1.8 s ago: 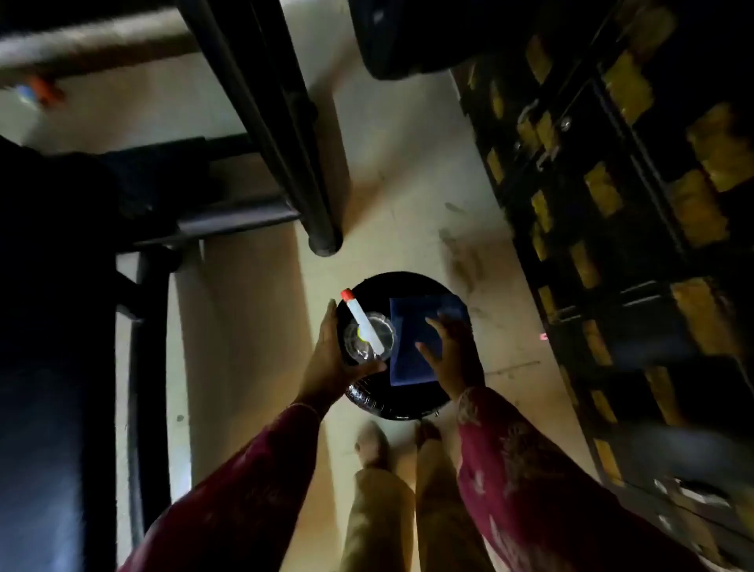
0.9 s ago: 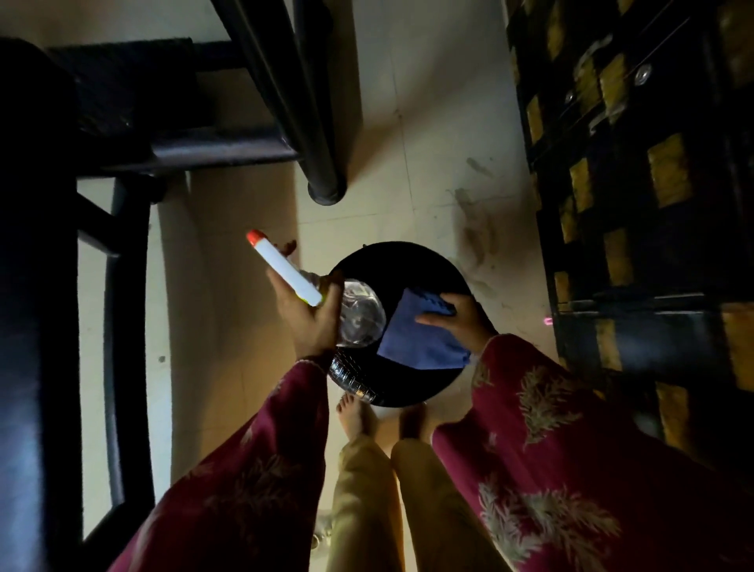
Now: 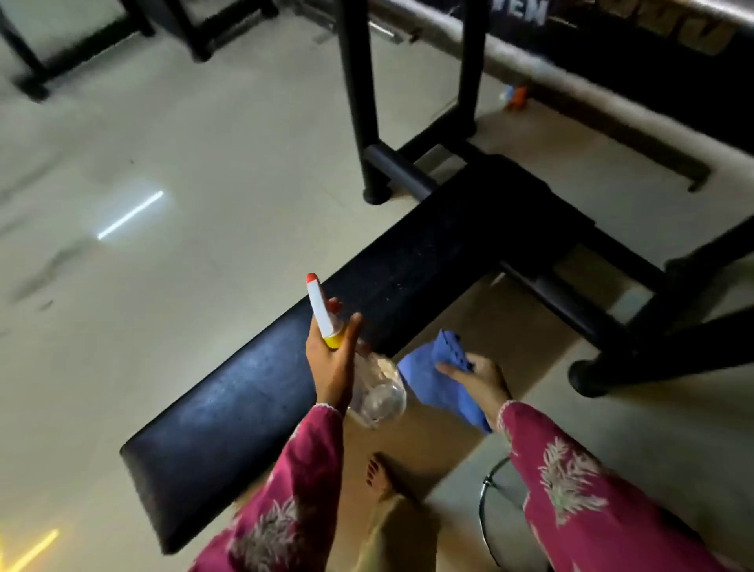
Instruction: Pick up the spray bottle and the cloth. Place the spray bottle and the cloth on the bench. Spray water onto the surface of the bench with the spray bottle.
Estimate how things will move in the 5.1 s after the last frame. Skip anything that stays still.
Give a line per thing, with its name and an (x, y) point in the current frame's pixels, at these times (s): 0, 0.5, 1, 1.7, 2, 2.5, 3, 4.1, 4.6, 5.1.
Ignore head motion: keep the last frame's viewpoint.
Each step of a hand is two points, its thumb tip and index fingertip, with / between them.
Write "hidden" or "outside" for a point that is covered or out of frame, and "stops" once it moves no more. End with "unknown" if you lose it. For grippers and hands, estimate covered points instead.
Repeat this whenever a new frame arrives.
clear spray bottle with white and red trigger head: (370, 380) (319, 346) (330, 341) (229, 547) (233, 558) (270, 520) (322, 464) (343, 314) stops
folded blue cloth: (443, 377) (378, 301) (391, 298) (401, 286) (401, 286) (401, 286) (401, 286) (391, 298) (398, 299) (382, 358)
left hand: (359, 313)/(341, 302) (305, 301)/(288, 291) (312, 292)/(298, 288) (178, 485)/(188, 484) (165, 500)/(179, 508) (219, 459)/(225, 469) (285, 398)/(290, 404) (333, 268)/(307, 267) (349, 302)/(303, 304) (340, 345)/(362, 351)
right hand: (437, 366)/(443, 374) (375, 279)/(385, 279) (381, 273)/(394, 252) (284, 427)/(269, 381) (290, 424)/(272, 381) (310, 399)/(308, 355) (348, 372)/(343, 330) (385, 281)/(390, 275) (392, 281)/(394, 279) (364, 347)/(362, 338)

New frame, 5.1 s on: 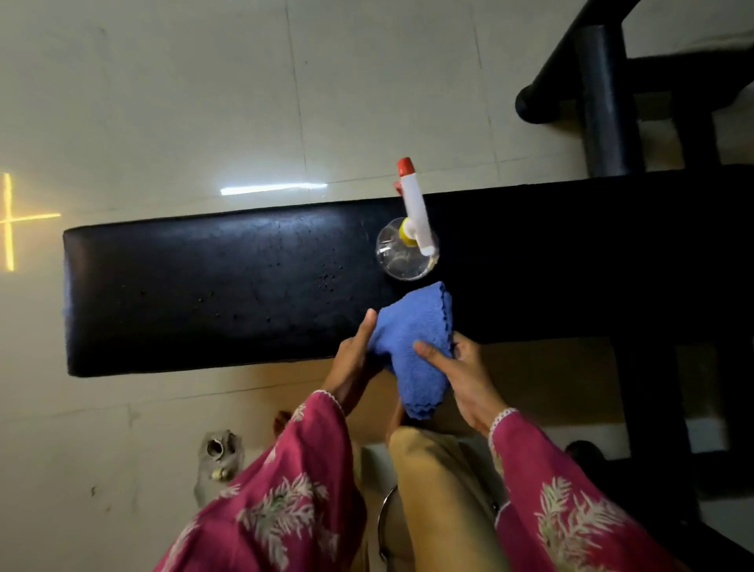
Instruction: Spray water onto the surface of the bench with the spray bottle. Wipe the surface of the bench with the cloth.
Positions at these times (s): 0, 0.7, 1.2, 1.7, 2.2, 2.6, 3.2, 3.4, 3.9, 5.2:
folded blue cloth: (416, 344) (160, 308) (147, 310) (132, 282) (131, 261) (129, 262) (134, 303) (125, 306) (138, 314) (182, 254)
left hand: (382, 314)/(401, 331) (85, 309)/(85, 297) (85, 291)/(52, 281) (101, 243)/(63, 237) (119, 211)/(69, 216) (120, 218)/(68, 215) (135, 294)/(106, 267) (115, 271)/(68, 267) (140, 292)/(99, 276) (197, 228)/(149, 207)
right hand: (412, 343)/(416, 330) (142, 320)/(177, 275) (179, 287)/(201, 253) (187, 260)/(200, 230) (188, 260)/(199, 230) (191, 261)/(199, 229) (189, 262)/(199, 231) (190, 262)/(198, 229) (187, 262)/(199, 229) (247, 253)/(267, 220)

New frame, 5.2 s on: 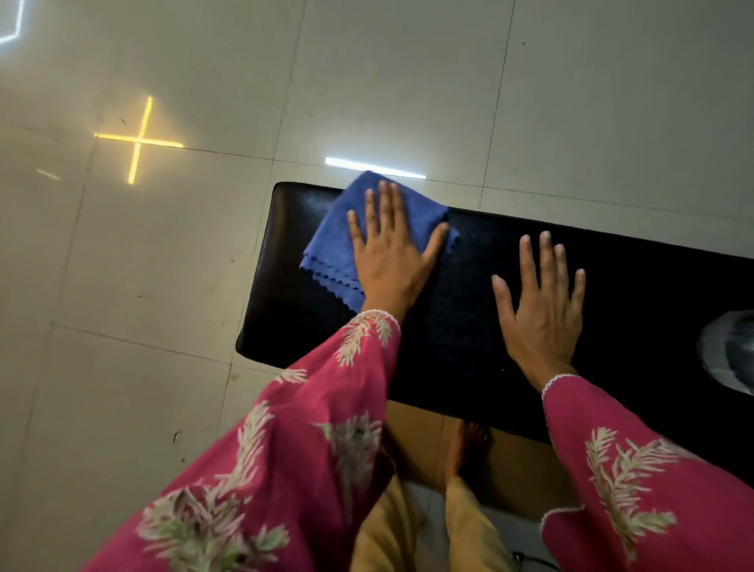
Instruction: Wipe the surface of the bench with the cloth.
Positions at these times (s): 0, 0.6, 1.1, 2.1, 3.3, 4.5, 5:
folded blue cloth: (375, 242) (367, 242) (361, 251) (372, 317) (411, 261) (457, 257) (415, 289)
left hand: (440, 224)/(387, 182) (425, 255)/(386, 199) (421, 243)/(367, 198) (431, 323)/(388, 280) (470, 268)/(425, 214) (515, 282)/(485, 219) (473, 308)/(429, 255)
right hand: (499, 277)/(529, 238) (498, 277)/(528, 239) (497, 277)/(528, 239) (501, 324)/(531, 282) (566, 320)/(600, 281) (579, 331)/(613, 294) (578, 330)/(614, 292)

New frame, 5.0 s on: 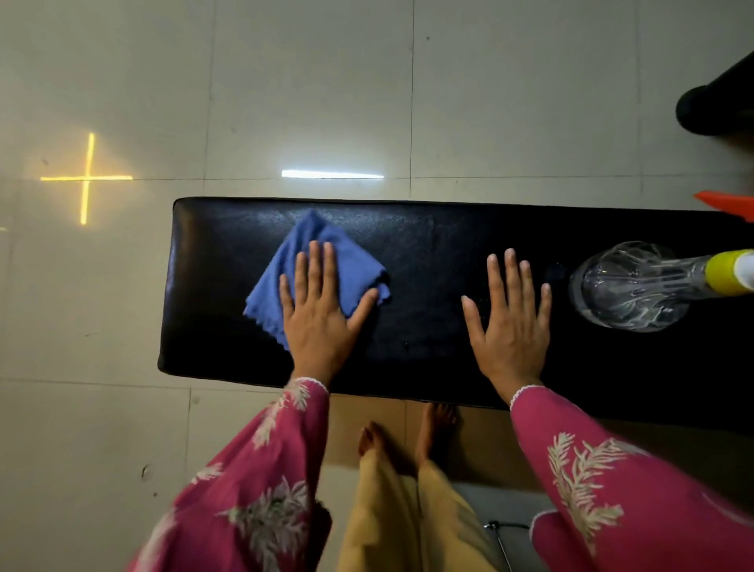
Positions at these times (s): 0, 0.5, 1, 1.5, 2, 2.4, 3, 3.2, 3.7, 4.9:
folded blue cloth: (316, 281) (337, 306) (369, 305) (364, 312) (393, 303) (459, 298) (500, 266) (490, 264) (516, 260) (518, 359)
left hand: (372, 290)/(326, 247) (392, 310)/(345, 270) (438, 313)/(384, 261) (298, 281)/(279, 248) (304, 270)/(284, 240) (348, 272)/(331, 238) (404, 259)/(386, 222) (408, 256)/(385, 220) (412, 257)/(387, 220) (425, 285)/(397, 246)
right hand: (467, 295)/(496, 256) (485, 308)/(518, 268) (505, 332)/(531, 292) (376, 297)/(398, 258) (348, 285)/(371, 241) (417, 277)/(449, 238) (461, 238)/(491, 196) (435, 246)/(458, 202) (485, 227)/(526, 194) (468, 360)/(485, 317)

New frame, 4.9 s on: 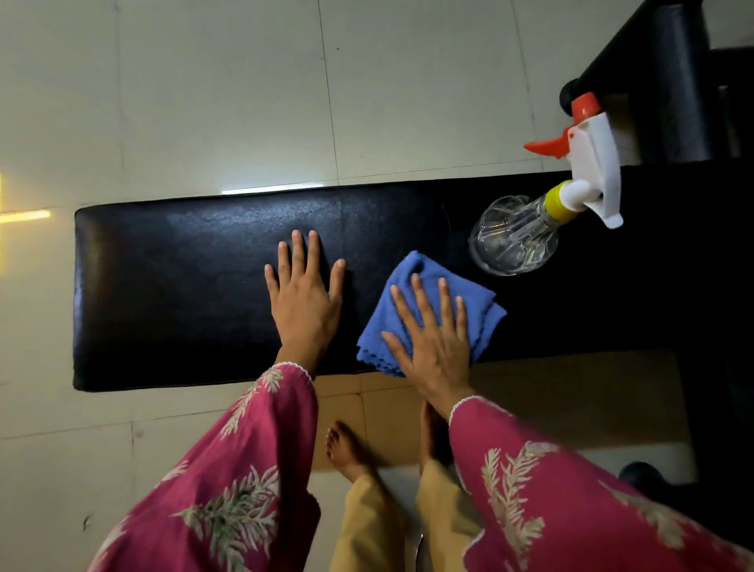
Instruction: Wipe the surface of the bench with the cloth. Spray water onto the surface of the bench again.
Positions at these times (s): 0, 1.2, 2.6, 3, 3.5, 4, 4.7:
clear spray bottle with white and red trigger head: (534, 222) (534, 222) (581, 409) (624, 419) (722, 391) outside (273, 313)
folded blue cloth: (429, 316) (422, 262) (414, 269) stops
left hand: (338, 262)/(309, 229) (402, 257)/(373, 215) (643, 309)/(629, 311) (736, 310)/(697, 313) outside outside (275, 248)/(202, 232)
right hand: (386, 325)/(399, 285) (420, 302)/(431, 280) (651, 335)/(681, 278) (691, 326)/(721, 278) outside outside (411, 322)/(424, 271)

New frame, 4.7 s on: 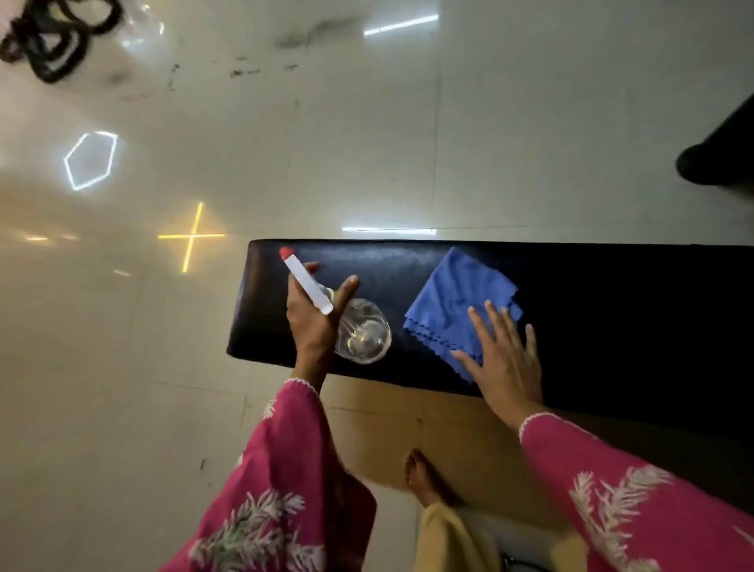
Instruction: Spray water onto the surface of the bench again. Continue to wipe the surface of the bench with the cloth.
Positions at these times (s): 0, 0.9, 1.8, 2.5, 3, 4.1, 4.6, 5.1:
clear spray bottle with white and red trigger head: (353, 324) (309, 289) stops
folded blue cloth: (462, 313) (462, 313) (517, 311) (535, 276) (549, 280) (561, 327) (605, 344) (604, 327)
left hand: (358, 280)/(320, 265) (324, 273)/(247, 272) (577, 309)/(534, 275) (593, 275)/(552, 240) (619, 272)/(571, 238) (632, 333)/(567, 302) (658, 368)/(611, 327) (678, 325)/(601, 295)
right hand: (450, 350)/(470, 313) (397, 332)/(427, 305) (690, 334)/(691, 299) (682, 329)/(689, 294) (673, 331)/(690, 294) (700, 344)/(712, 307) (748, 361)/outside outside

